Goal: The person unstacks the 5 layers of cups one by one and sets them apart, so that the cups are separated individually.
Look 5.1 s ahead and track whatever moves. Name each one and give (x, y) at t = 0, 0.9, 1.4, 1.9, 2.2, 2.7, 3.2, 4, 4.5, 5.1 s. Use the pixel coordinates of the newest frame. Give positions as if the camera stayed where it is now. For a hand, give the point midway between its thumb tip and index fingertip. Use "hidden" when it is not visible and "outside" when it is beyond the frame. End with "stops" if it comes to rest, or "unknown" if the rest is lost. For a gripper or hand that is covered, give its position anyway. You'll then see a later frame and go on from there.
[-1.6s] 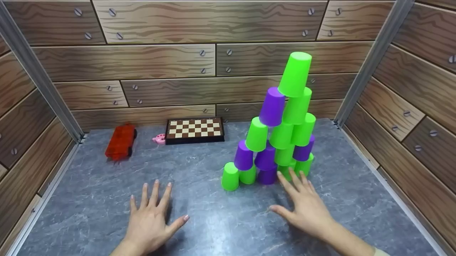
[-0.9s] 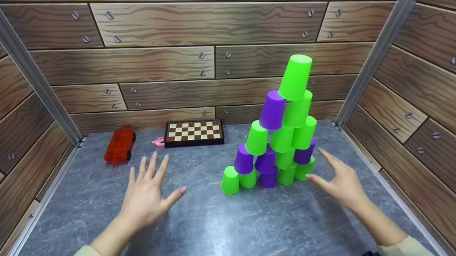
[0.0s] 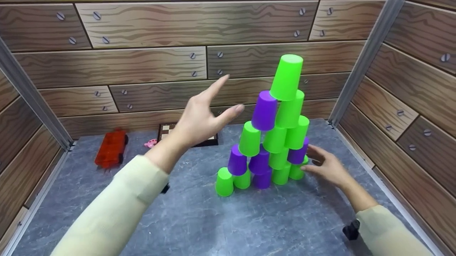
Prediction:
green plastic cup: (286, 77) (286, 77) (287, 75) (250, 71) (196, 99) (133, 147) (115, 166) (114, 169) (112, 169) (106, 170)
left hand: (242, 95) (288, 74) (293, 77) (257, 73) (205, 101) (144, 149) (126, 166) (125, 170) (121, 168) (135, 134)

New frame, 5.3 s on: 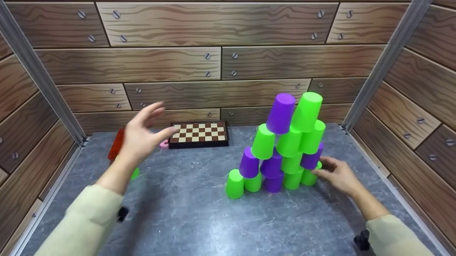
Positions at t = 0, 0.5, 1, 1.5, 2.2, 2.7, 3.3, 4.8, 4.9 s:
purple plastic cup: (281, 114) (281, 114) (281, 114) (282, 113) (244, 111) (184, 129) (134, 162) (122, 183) (123, 183)
left hand: (180, 119) (263, 106) (288, 106) (292, 108) (254, 104) (194, 122) (144, 155) (130, 177) (130, 176)

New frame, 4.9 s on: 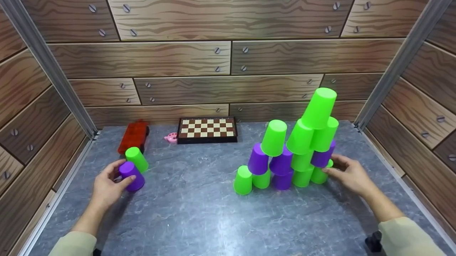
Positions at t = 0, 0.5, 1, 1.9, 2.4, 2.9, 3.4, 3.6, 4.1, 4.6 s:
green plastic cup: (319, 109) (319, 109) (319, 109) (319, 109) (319, 109) (319, 109) (305, 100) (282, 98) (203, 127) (147, 164)
left hand: (139, 170) (139, 170) (153, 144) (306, 99) (336, 98) (332, 104) (317, 96) (292, 95) (212, 124) (156, 161)

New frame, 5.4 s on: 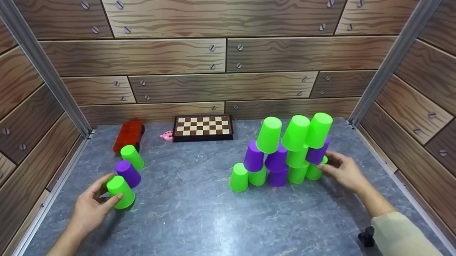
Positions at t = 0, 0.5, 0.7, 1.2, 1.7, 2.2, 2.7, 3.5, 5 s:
green plastic cup: (269, 135) (269, 135) (269, 135) (269, 135) (269, 135) (269, 135) (269, 135) (268, 133) (159, 140)
left hand: (129, 184) (129, 186) (130, 186) (130, 186) (138, 163) (227, 136) (274, 127) (278, 127) (167, 134)

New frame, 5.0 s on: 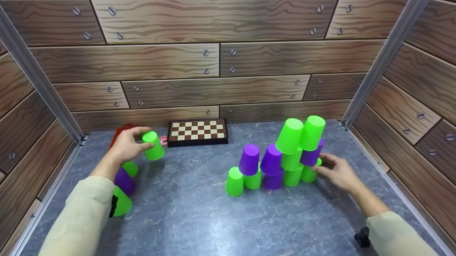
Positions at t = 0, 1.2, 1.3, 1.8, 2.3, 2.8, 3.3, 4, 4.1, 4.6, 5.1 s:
green plastic cup: (153, 146) (147, 158) stops
green plastic cup: (289, 136) (289, 136) (289, 136) (289, 136) (289, 136) (289, 136) (289, 136) (287, 135) (281, 133) (220, 127) (174, 138)
left hand: (162, 140) (157, 153) (157, 153) (157, 153) (168, 137) (237, 128) (294, 127) (298, 127) (293, 126) (232, 121) (184, 132)

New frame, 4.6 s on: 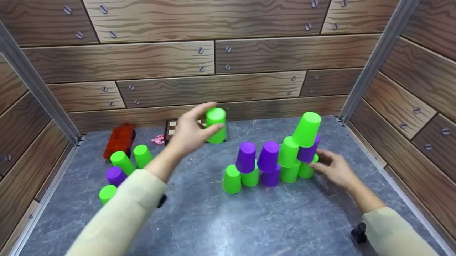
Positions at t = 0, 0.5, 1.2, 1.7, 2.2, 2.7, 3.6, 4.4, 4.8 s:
green plastic cup: (216, 125) (170, 137) (143, 163) (140, 170) (141, 173) stops
left hand: (227, 119) (179, 131) (156, 159) (151, 165) (152, 168) (153, 169) (153, 168) (205, 135) (281, 122)

